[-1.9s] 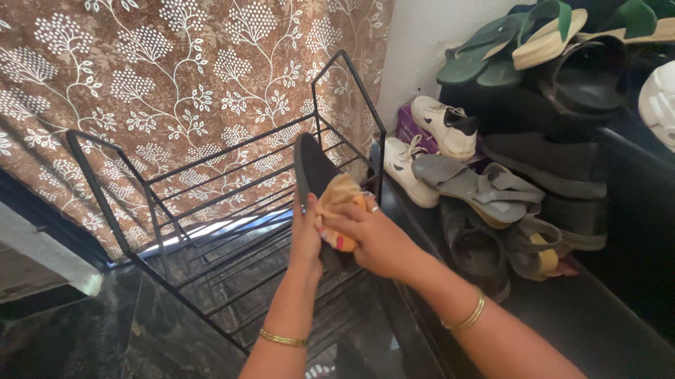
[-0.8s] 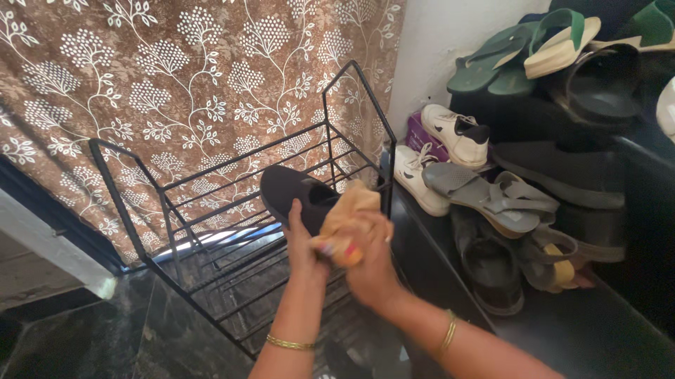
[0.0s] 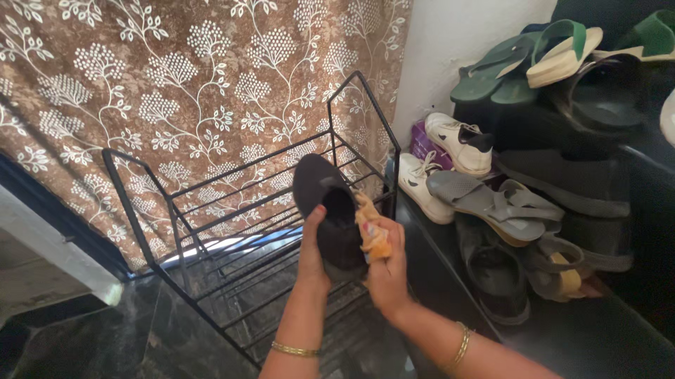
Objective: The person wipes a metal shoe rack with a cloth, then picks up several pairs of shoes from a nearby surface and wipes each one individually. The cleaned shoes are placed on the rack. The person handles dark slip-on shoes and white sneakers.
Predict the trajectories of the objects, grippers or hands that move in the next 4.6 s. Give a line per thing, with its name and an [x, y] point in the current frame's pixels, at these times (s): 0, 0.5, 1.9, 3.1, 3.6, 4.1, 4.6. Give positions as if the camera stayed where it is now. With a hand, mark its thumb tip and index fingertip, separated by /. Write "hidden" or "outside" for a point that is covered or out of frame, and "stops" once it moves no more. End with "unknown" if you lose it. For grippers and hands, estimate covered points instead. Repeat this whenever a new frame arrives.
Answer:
black slip-on shoe: [330, 211] [364, 254] [365, 215] [339, 245] [340, 253] [279, 230] [251, 240]
orange floral cloth: [371, 230] [401, 201] [352, 238] [374, 274] [385, 261] [405, 227] [382, 244]
left hand: [318, 213]/[331, 207] [355, 254]/[360, 234] [334, 252]/[327, 214] [324, 247]/[312, 219] [318, 242]/[312, 230] [283, 219]/[249, 219] [350, 229]/[349, 215]
right hand: [370, 240]/[371, 224] [392, 217]/[398, 195] [374, 259]/[366, 251] [399, 281]/[395, 267] [394, 253]/[381, 241] [417, 218]/[408, 207] [411, 248]/[399, 210]

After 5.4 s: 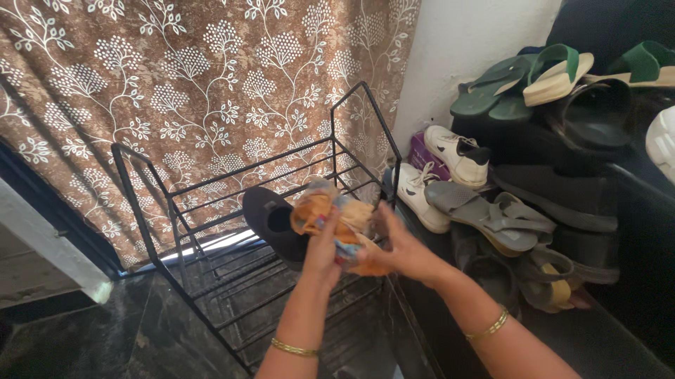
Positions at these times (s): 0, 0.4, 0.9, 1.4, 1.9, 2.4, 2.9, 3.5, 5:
orange floral cloth: [340, 226] [270, 208] [270, 203] [209, 192] [323, 208] [358, 241] [368, 272] [377, 303] [373, 253]
left hand: [335, 211]/[344, 209] [279, 199]/[285, 208] [294, 200]/[283, 195] [231, 193]/[218, 192] [314, 204]/[322, 206] [341, 215]/[356, 203] [353, 260]/[351, 264] [383, 252]/[377, 246] [268, 204]/[268, 201]
right hand: [365, 255]/[371, 218] [413, 207]/[413, 222] [362, 241]/[368, 245] [408, 228]/[409, 233] [417, 220]/[419, 208] [380, 263]/[370, 239] [405, 212]/[397, 204] [371, 232]/[372, 209] [473, 188]/[466, 177]

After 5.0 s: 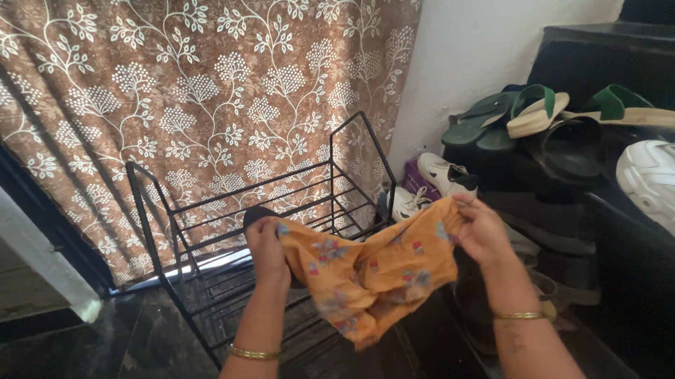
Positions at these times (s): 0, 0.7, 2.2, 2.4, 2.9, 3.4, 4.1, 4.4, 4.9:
black slip-on shoe: [259, 219] [259, 219] [259, 219] [259, 219] [259, 219] [267, 244] [284, 239] [309, 226] [311, 254]
orange floral cloth: [369, 270] [350, 275] [368, 286] [403, 276] [338, 269] [300, 212] [369, 226] [293, 253] [310, 226]
left hand: [272, 222]/[272, 219] [303, 219]/[302, 208] [335, 239]/[313, 229] [383, 283]/[382, 263] [321, 224]/[333, 221] [276, 237]/[268, 229] [296, 250]/[270, 235] [301, 257]/[291, 234] [301, 259]/[289, 232]
right hand: [462, 210]/[456, 200] [397, 241]/[383, 233] [410, 253]/[396, 252] [407, 255]/[394, 232] [362, 266]/[355, 215] [326, 242]/[319, 220] [369, 213]/[365, 218] [315, 261]/[305, 251] [319, 246]/[315, 227]

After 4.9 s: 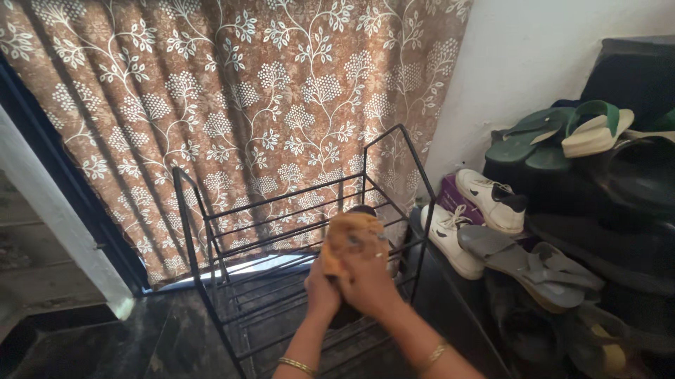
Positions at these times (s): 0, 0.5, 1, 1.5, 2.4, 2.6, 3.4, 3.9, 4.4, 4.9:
black slip-on shoe: [353, 268] [346, 290] [354, 260] [289, 240] [259, 242] [243, 238] [233, 243] stops
orange floral cloth: [349, 238] [354, 227] [400, 214] [355, 276] [293, 256] [274, 248] [297, 244] [416, 220] [665, 182] outside
black slip-on shoe: [598, 253] [598, 253] [598, 253] [598, 253] [598, 253] [598, 253] [598, 253] [598, 253] [598, 253] [611, 222]
left hand: [335, 271]/[324, 242] [337, 276]/[335, 248] [339, 267]/[336, 237] [293, 247]/[279, 233] [277, 254]/[242, 250] [265, 257]/[238, 253] [270, 266]/[224, 248] [372, 262]/[332, 225] [584, 266]/[550, 208] outside/[629, 227]
right hand: [358, 260]/[354, 239] [353, 251]/[348, 228] [405, 222]/[408, 206] [362, 270]/[348, 261] [280, 303]/[288, 262] [271, 277]/[271, 251] [290, 262]/[304, 247] [409, 233]/[420, 218] [645, 214]/[656, 191] outside

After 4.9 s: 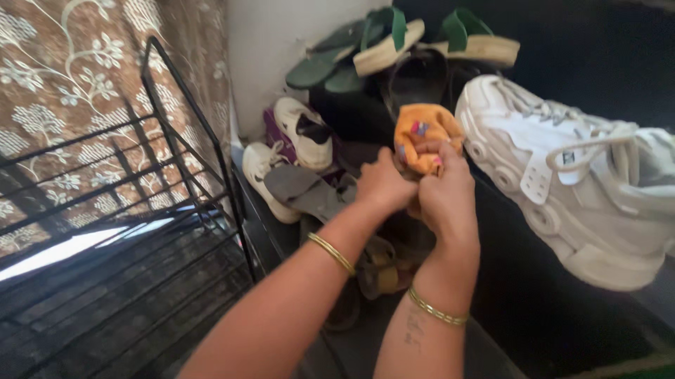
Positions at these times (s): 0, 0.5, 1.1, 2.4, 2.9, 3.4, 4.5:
orange floral cloth: [426, 137] [387, 156] [152, 195] [57, 232] [82, 230] [105, 228] [119, 218]
black slip-on shoe: [364, 160] [346, 124] [96, 168] [72, 208] [88, 215] [107, 211] [82, 259]
left hand: [427, 179]/[390, 160] [344, 145]/[340, 157] [116, 232]/[91, 180] [62, 255]/[55, 240] [75, 267]/[50, 238] [86, 273]/[72, 233] [90, 279]/[79, 236]
right hand: [433, 182]/[424, 156] [401, 166]/[408, 135] [153, 205]/[180, 169] [85, 256]/[102, 230] [68, 259]/[66, 234] [96, 254]/[90, 228] [124, 241]/[105, 212]

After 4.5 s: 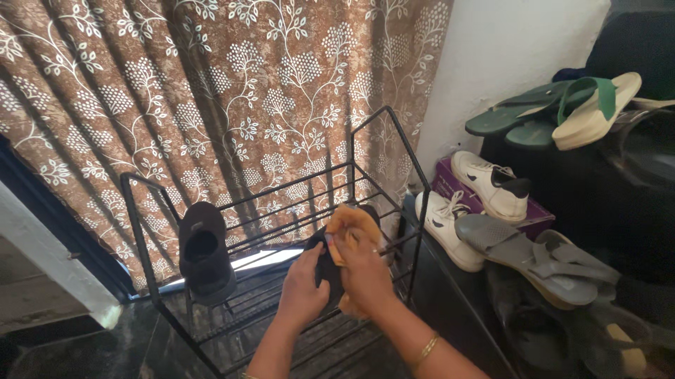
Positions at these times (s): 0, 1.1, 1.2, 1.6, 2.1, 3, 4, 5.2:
orange floral cloth: [351, 234] [373, 236] [371, 235] [396, 205] [405, 219] [338, 230] [367, 223] [392, 227]
black slip-on shoe: [328, 263] [337, 242] [335, 241] [352, 242] [355, 246] [343, 258] [336, 255] [329, 271]
left hand: [321, 281]/[319, 243] [344, 272]/[316, 248] [357, 268]/[315, 238] [357, 269]/[336, 249] [356, 287]/[352, 258] [365, 298]/[362, 266] [319, 275]/[309, 242] [319, 281]/[299, 249]
right hand: [351, 254]/[343, 227] [381, 262]/[365, 235] [380, 265]/[365, 237] [379, 246]/[388, 213] [393, 241]/[393, 208] [353, 261]/[334, 235] [377, 235]/[369, 208] [392, 246]/[383, 219]

